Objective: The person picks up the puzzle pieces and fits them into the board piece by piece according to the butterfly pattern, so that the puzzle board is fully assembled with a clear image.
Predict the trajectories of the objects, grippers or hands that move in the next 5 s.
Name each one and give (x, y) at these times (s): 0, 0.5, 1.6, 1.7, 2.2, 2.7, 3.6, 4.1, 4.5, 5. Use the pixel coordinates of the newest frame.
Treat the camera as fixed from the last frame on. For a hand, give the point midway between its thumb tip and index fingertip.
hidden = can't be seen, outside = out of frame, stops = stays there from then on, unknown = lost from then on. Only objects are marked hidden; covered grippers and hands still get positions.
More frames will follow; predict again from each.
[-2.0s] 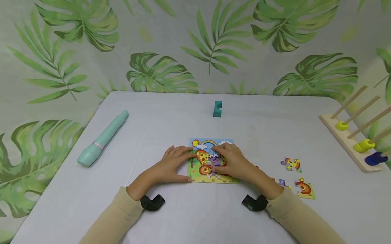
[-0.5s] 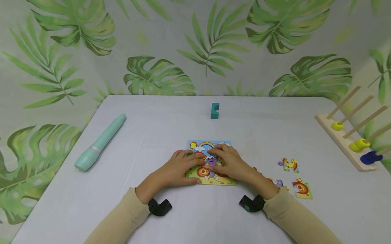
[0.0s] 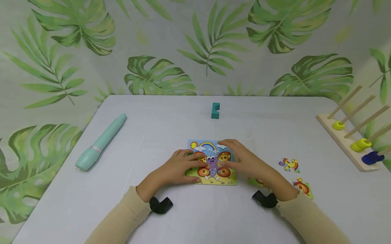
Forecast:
yellow upper wing puzzle piece: (290, 165) (290, 165) (290, 165) (290, 165) (290, 165) (291, 165) (256, 158) (225, 161) stops
right hand: (222, 152) (284, 150) (288, 162) (288, 162) (286, 163) (286, 164) (252, 158) (221, 161) stops

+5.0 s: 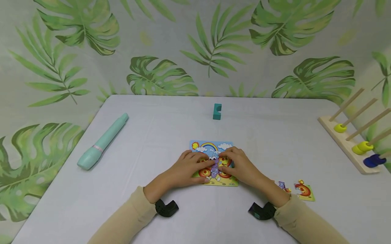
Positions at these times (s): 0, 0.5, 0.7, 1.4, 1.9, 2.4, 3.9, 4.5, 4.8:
left hand: (215, 170) (215, 169) (215, 169) (216, 169) (215, 169) (206, 167) unknown
right hand: (220, 162) (224, 162) (225, 161) (228, 158) (227, 158) (228, 158) (257, 175) stops

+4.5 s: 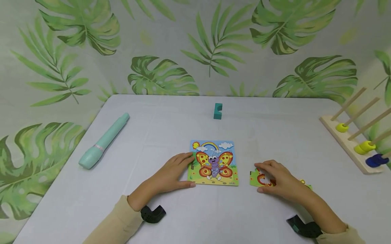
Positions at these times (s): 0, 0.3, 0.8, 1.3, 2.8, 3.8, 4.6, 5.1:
green corner puzzle piece: (258, 179) (258, 179) (259, 179) (231, 177) (198, 173) stops
right hand: (257, 176) (257, 177) (257, 177) (232, 175) (201, 169) (203, 170) (271, 170) (277, 180)

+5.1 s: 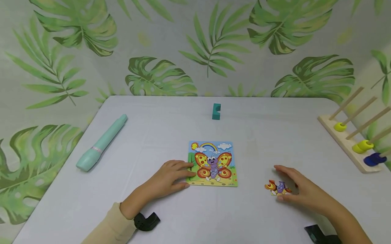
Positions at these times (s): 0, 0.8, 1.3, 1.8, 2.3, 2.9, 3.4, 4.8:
purple butterfly body puzzle piece: (278, 188) (277, 187) (274, 185) (244, 176) (214, 175) stops
right hand: (276, 181) (274, 187) (271, 185) (242, 175) (215, 174) (212, 175) (212, 173) (215, 168)

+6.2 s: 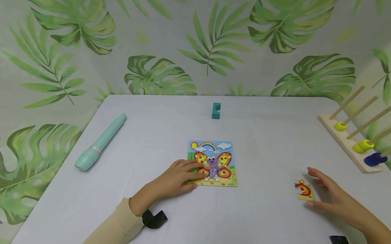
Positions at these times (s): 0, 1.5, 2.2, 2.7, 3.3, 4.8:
butterfly puzzle board: (212, 163) (212, 163) (212, 163) (212, 163) (212, 163) (220, 169)
red lower wing corner puzzle piece: (304, 190) (274, 172) (226, 174) (225, 174) (225, 175) (234, 183)
right hand: (308, 183) (273, 172) (228, 172) (226, 172) (226, 171) (234, 171)

